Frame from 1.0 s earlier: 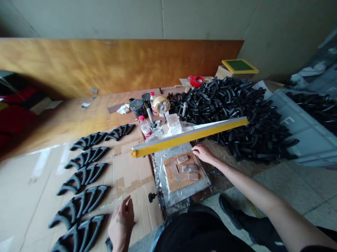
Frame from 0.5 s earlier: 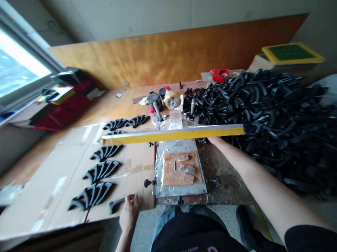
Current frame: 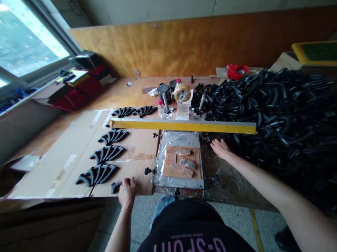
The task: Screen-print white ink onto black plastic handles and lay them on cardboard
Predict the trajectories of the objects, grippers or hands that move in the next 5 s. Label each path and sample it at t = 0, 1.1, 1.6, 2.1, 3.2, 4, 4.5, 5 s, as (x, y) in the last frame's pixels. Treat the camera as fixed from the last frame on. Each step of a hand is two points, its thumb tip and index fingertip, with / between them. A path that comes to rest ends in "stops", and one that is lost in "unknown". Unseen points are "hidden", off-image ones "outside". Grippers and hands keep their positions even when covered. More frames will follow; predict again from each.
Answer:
screen-printing frame with yellow edge: (183, 126) (183, 126) (182, 140) (182, 159) (189, 130) (193, 113) (193, 113) (184, 159)
ink-covered squeegee: (183, 112) (183, 112) (183, 112) (177, 142) (176, 118) stops
black plastic handle: (117, 185) (140, 155) (137, 158) (129, 164) stops
black plastic handle: hidden (179, 161) (177, 161) (177, 161) (177, 161) (130, 160) (125, 168) (125, 168)
black plastic handle: hidden hidden hidden hidden hidden (215, 146) (182, 159) hidden
left hand: (132, 178)/(130, 181) (143, 155)/(140, 150) (135, 131)/(151, 134) (160, 161)/(159, 153) (134, 127)/(149, 127) (138, 157)/(143, 164) (141, 133)/(146, 137) (152, 158)/(155, 152)
right hand: (213, 149)/(209, 145) (183, 158)/(180, 159) unknown

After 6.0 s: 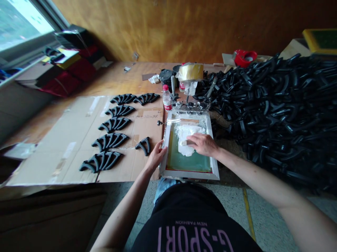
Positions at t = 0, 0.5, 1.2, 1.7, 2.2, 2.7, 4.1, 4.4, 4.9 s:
screen-printing frame with yellow edge: (190, 145) (205, 99) (204, 102) (204, 102) (192, 144) (189, 145) (205, 100) stops
ink-covered squeegee: (188, 141) hidden hidden hidden (191, 119) (188, 147) hidden hidden hidden
black plastic handle: hidden (191, 144) (159, 148) (139, 151) stops
black plastic handle: hidden hidden hidden (203, 142) hidden hidden (186, 143) (136, 165) (137, 154)
black plastic handle: hidden hidden hidden hidden hidden hidden hidden (218, 140) (193, 145)
left hand: (167, 147)/(164, 141) (146, 102)/(161, 105) unknown
right hand: (189, 144)/(185, 140) (203, 135)/(205, 134) (225, 136)/(221, 137) (207, 142)/(202, 140) (210, 143)/(205, 139) (194, 146)/(190, 148) (190, 149)/(191, 150) (222, 141)/(213, 138) (199, 145)/(193, 141)

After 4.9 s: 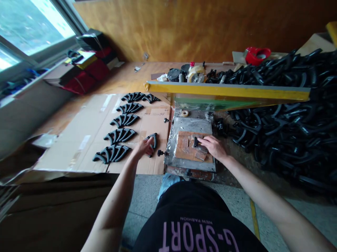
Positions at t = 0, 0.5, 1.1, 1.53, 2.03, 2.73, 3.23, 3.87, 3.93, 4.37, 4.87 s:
screen-printing frame with yellow edge: (213, 95) (199, 140) (194, 142) (194, 142) (213, 94) (211, 98) stops
ink-covered squeegee: hidden (197, 113) (196, 149) (194, 139) hidden hidden hidden hidden hidden hidden (199, 98)
black plastic handle: (155, 139) (155, 139) (155, 139) (155, 139) (155, 139) (155, 139) (155, 139) (155, 139) (155, 139) (153, 136) (153, 121)
black plastic handle: (151, 142) (151, 142) (151, 142) (151, 142) (151, 142) (151, 142) (151, 142) (151, 142) (151, 142) (148, 139) (147, 123)
black plastic handle: (146, 146) (146, 146) (146, 146) (146, 146) (146, 146) (146, 146) (146, 146) (146, 146) (146, 146) (142, 144) (140, 127)
black plastic handle: (144, 149) (143, 151) (143, 151) (143, 151) (143, 151) (143, 151) (143, 151) (143, 151) (143, 151) (139, 149) (134, 131)
black plastic handle: (199, 143) hidden hidden hidden (197, 142) (141, 164) (140, 161) (137, 157) (136, 158) (134, 156) (130, 137)
left hand: (153, 137)/(154, 144) (163, 134)/(170, 134) (172, 148)/(169, 143) (172, 147)/(168, 140) (153, 96)/(168, 98) (145, 157)/(153, 160) unknown
right hand: (205, 143)/(199, 139) (218, 131)/(215, 132) (200, 149)/(198, 151) (194, 142)/(192, 138) (213, 125)/(216, 128) (235, 139)/(230, 140) (201, 141)/(198, 137) (174, 144)/(171, 141) (164, 146)/(161, 143) (145, 149)/(148, 146) (145, 132)/(148, 131)

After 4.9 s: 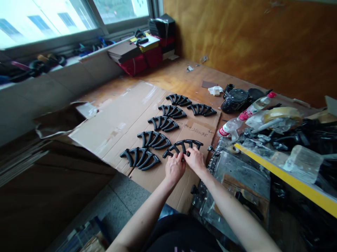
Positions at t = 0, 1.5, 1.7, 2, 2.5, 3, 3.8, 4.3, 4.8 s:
screen-printing frame with yellow edge: (290, 172) (306, 221) (246, 207) (241, 200) (245, 203) (300, 247) outside outside outside
ink-covered squeegee: (304, 164) (304, 164) (304, 164) (266, 188) (253, 211) (291, 151) stops
black plastic handle: (198, 145) (239, 149) stops
black plastic handle: (190, 144) (230, 144) stops
black plastic handle: (182, 146) (219, 140) stops
black plastic handle: (175, 148) (209, 136) stops
black plastic handle: (168, 154) (199, 132) stops
black plastic handle: (249, 205) (249, 205) hidden hidden hidden hidden (223, 187) (215, 201) (215, 201)
left hand: (184, 160)/(183, 157) (285, 197)/(273, 188) (238, 203)/(229, 187) (220, 193)/(213, 175) (221, 194)/(214, 178) (248, 195)/(242, 188) (219, 187)/(214, 190) (219, 166)/(210, 164) (254, 208)/(243, 194)
right hand: (185, 154)/(187, 153) (251, 227)/(247, 216) (320, 235)/(303, 220) (262, 192)/(262, 184) (263, 224)/(251, 216) (323, 188)/(326, 175) (283, 213)/(275, 204) (283, 225)/(268, 206) (301, 227)/(302, 223)

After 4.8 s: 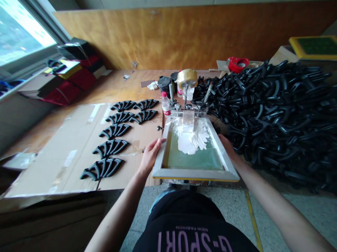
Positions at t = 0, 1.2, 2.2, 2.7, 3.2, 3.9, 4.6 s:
screen-printing frame with yellow edge: (192, 148) (190, 150) (202, 109) (202, 109) (192, 147) (188, 148) hidden
ink-covered squeegee: (188, 121) (187, 127) (189, 98) (189, 98) (189, 98) (191, 151) (190, 98)
left hand: (162, 140)/(166, 139) (165, 149)/(164, 143) (148, 153)/(148, 159) (151, 131)/(153, 132) (157, 142)/(164, 141) (167, 155)/(165, 150) unknown
right hand: (210, 139)/(213, 137) (189, 131)/(186, 120) (225, 141)/(222, 140) (200, 145)/(199, 144) (209, 142)/(206, 144) (193, 154)/(191, 156) (206, 112)/(208, 104)

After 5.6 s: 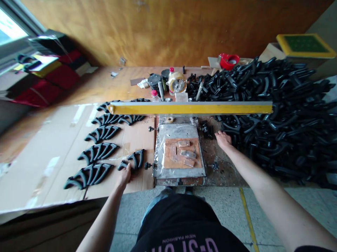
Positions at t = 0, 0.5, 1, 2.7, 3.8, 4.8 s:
screen-printing frame with yellow edge: (190, 109) (190, 109) (185, 149) (193, 105) (198, 107) (184, 148)
ink-covered squeegee: (181, 98) (181, 98) (181, 98) hidden hidden (180, 152)
black plastic handle: hidden (186, 149) hidden (183, 148) (125, 167) (123, 170)
right hand: (220, 136)/(216, 136) (193, 148)/(189, 144) (204, 139)/(200, 138) (190, 144)/(194, 145) (189, 149)/(183, 147) (185, 152)/(183, 153)

